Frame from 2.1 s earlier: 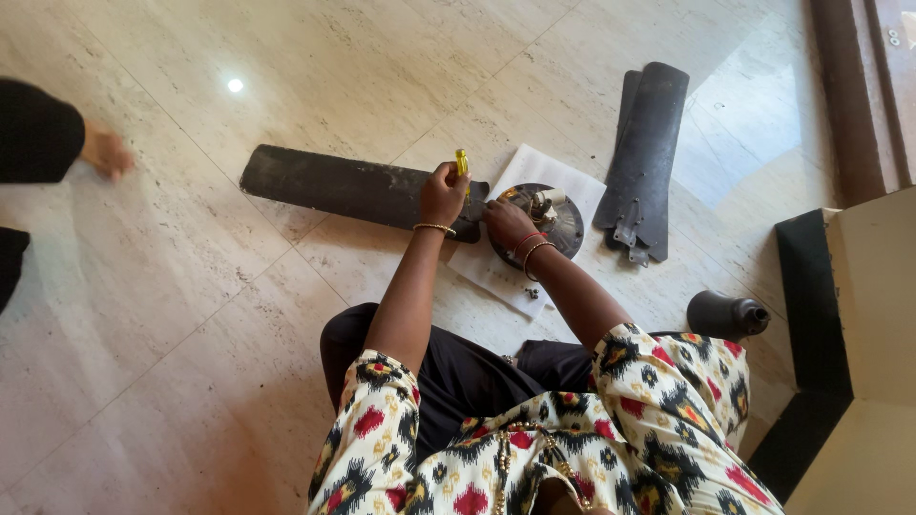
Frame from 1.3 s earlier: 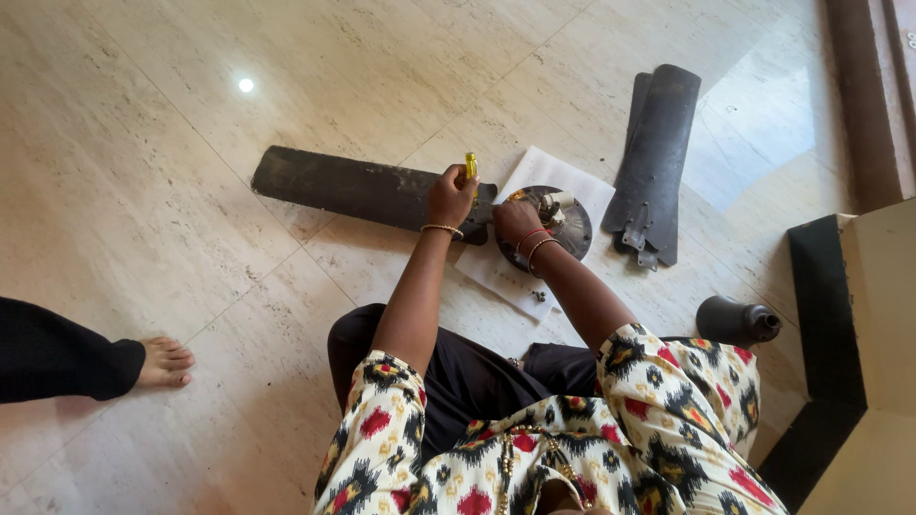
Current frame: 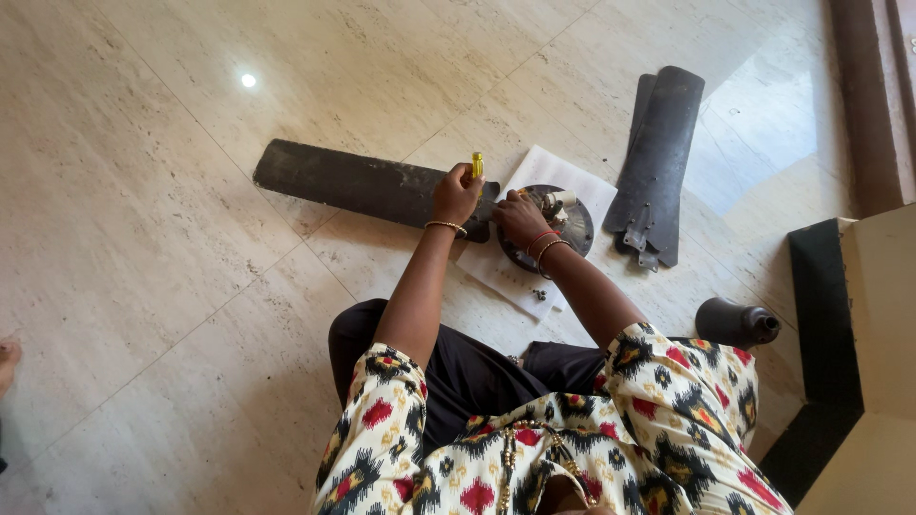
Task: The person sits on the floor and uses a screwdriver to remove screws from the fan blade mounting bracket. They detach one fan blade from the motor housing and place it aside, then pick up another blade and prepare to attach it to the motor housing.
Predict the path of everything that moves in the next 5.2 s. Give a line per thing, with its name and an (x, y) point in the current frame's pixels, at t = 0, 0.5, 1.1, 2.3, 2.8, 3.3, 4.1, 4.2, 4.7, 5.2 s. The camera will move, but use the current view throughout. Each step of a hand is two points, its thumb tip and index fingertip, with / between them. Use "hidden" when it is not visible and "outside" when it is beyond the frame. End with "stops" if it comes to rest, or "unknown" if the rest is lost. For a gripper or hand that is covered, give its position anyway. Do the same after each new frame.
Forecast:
yellow-handled screwdriver: (477, 169) (478, 168) (480, 170) (489, 207) (525, 206) (529, 188) (526, 182) (523, 183) (522, 181) (517, 179)
left hand: (483, 176)/(476, 174) (484, 176)/(476, 172) (485, 177)/(478, 174) (491, 213)/(485, 208) (513, 213)/(524, 197) (525, 201)/(524, 186) (503, 228)/(497, 212) stops
right hand: (501, 222)/(500, 222) (500, 226)/(499, 224) (499, 220)/(500, 218) (542, 286)/(534, 280) (534, 248)/(532, 233) (541, 176)/(552, 176) (521, 172)/(536, 170) (520, 170)/(535, 168) (516, 166)/(535, 164) (509, 174)/(521, 165)

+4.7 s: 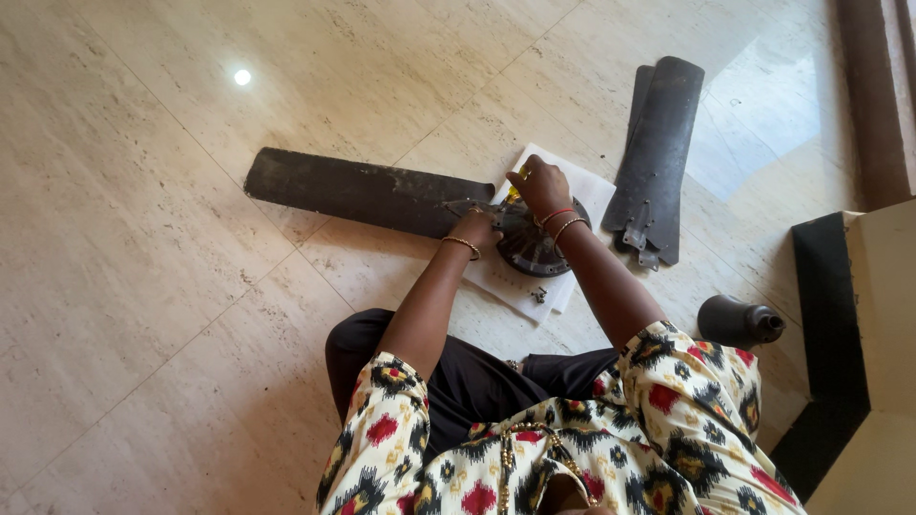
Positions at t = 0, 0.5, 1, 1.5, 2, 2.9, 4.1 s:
left hand: (500, 238)/(493, 222) (500, 235)/(494, 219) (497, 235)/(491, 220) (499, 210)/(490, 179) (500, 205)/(486, 173) (505, 205)/(498, 182) (509, 189)/(506, 173)
right hand: (509, 176)/(528, 173) (503, 183)/(514, 174) (502, 190)/(507, 184) (507, 188)/(507, 190) (504, 173)/(516, 170) (512, 187)/(498, 169) (512, 188)/(515, 186)

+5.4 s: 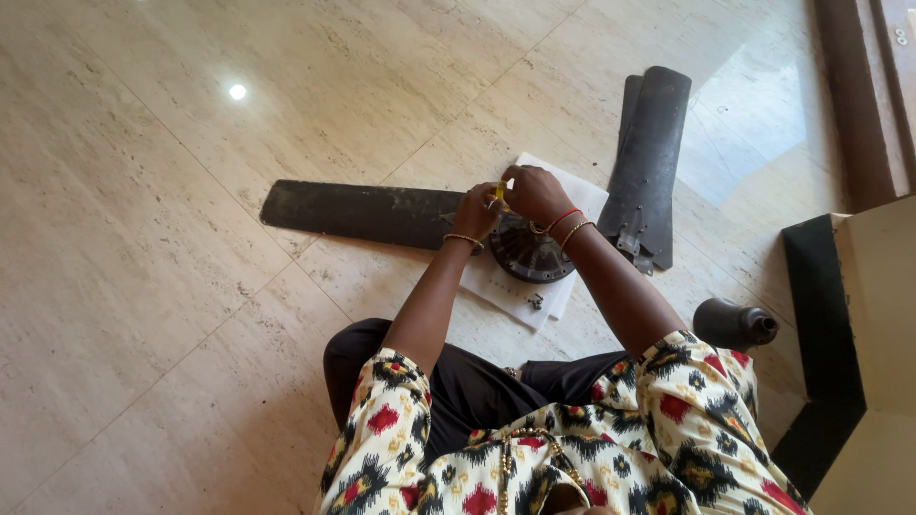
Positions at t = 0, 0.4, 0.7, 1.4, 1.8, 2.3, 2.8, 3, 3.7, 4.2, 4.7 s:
yellow-handled screwdriver: (499, 193) (503, 191) (503, 190) (501, 185) (504, 193) (507, 198) (503, 195) (500, 196) (498, 178) (568, 269) (603, 270)
left hand: (504, 198)/(502, 188) (507, 200)/(501, 188) (505, 200)/(501, 187) (498, 195)/(499, 183) (504, 204)/(502, 183) (505, 207)/(498, 190) (504, 208)/(497, 194) (502, 207)/(498, 187) (509, 187)/(494, 183) (556, 282)/(550, 271) (529, 284)/(520, 281)
right hand: (506, 191)/(507, 181) (499, 189)/(506, 185) (495, 186)/(508, 181) (501, 185)/(500, 172) (500, 195)/(498, 188) (496, 195)/(505, 193) (497, 193)/(511, 184) (505, 194)/(502, 184) (525, 199)/(536, 179) (569, 272)/(570, 270) (600, 260)/(606, 257)

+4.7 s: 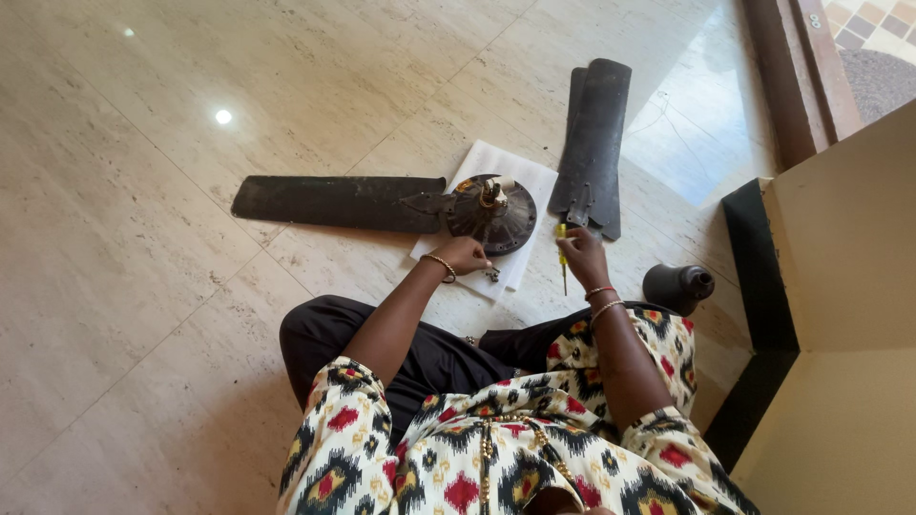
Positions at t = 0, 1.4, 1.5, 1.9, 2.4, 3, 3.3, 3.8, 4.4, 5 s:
yellow-handled screwdriver: (563, 250) (535, 264) (534, 264) (535, 264) (533, 264) (532, 263) (533, 263) (532, 264) (534, 263) (537, 276)
left hand: (491, 266)/(483, 264) (455, 201)/(454, 197) (457, 202)/(451, 197) (460, 202)/(453, 186) (457, 201)/(453, 199) (459, 201)/(454, 200) (459, 202)/(455, 191) (463, 200)/(449, 203) (450, 202)/(445, 198) (460, 232)/(449, 235)
right hand: (559, 240)/(565, 237) (527, 265)/(541, 260) (527, 265)/(541, 260) (527, 265)/(542, 260) (527, 265)/(542, 260) (527, 265)/(542, 260) (528, 264)/(542, 259) (527, 265)/(542, 259) (528, 264)/(542, 258) (532, 273)/(544, 264)

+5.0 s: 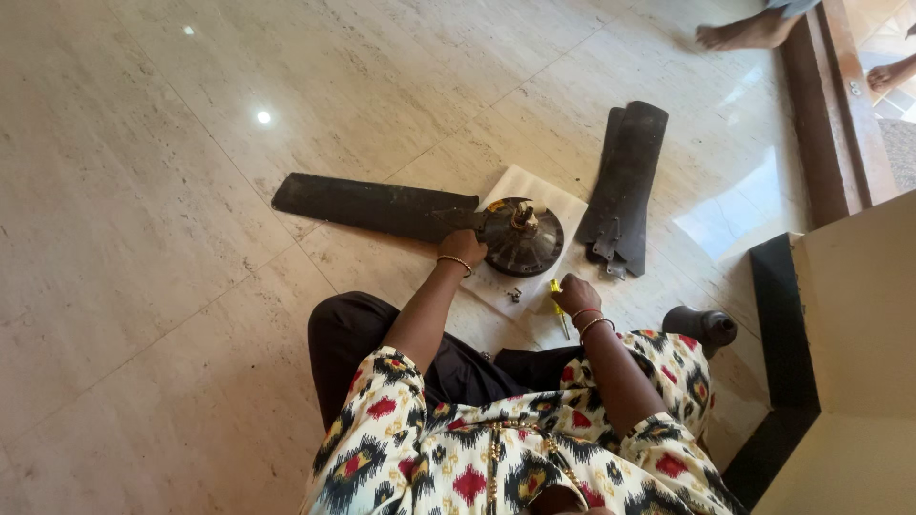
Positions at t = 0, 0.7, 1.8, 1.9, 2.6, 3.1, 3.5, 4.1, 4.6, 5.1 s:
black fan blade with bracket: (378, 207) (378, 207) (378, 207) (378, 207) (377, 199) (375, 195) (373, 194) (366, 175) (397, 161) (442, 156)
left hand: (483, 247)/(471, 249) (512, 284)/(506, 292) (451, 227)/(437, 237) (449, 225)/(433, 227) (447, 225)/(435, 239) (415, 210)/(413, 224) (424, 216)/(420, 217) (423, 207)/(421, 208) (425, 208)/(425, 205) (430, 207)/(427, 192)
right hand: (549, 295)/(562, 287) (512, 298)/(519, 289) (570, 282)/(568, 281) (566, 282)/(567, 281) (567, 278)/(570, 280) (564, 275)/(570, 278) (561, 275)/(570, 279) (563, 274)/(572, 278) (569, 271)/(576, 274) (574, 264)/(578, 265)

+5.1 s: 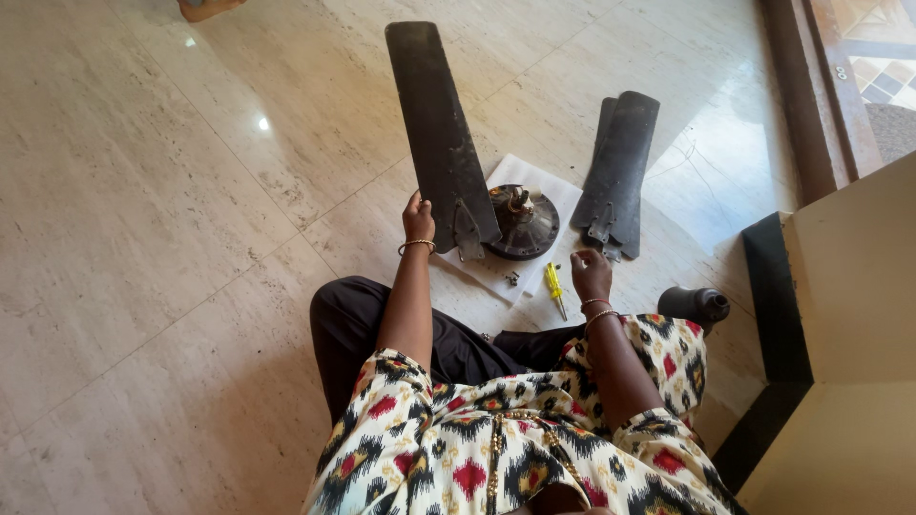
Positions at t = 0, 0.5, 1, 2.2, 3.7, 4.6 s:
black fan blade with bracket: (439, 140) (448, 140) (471, 145) (462, 155) (511, 140) (514, 147)
left hand: (427, 198)/(424, 183) (428, 196)/(430, 182) (441, 195)/(446, 194) (440, 187)/(441, 199) (461, 207)/(466, 200) (471, 198)/(473, 200)
right hand: (572, 252)/(576, 253) (569, 251)/(574, 253) (556, 251)/(563, 255) (491, 297)/(497, 265) (509, 271)/(512, 281) (499, 275)/(502, 289)

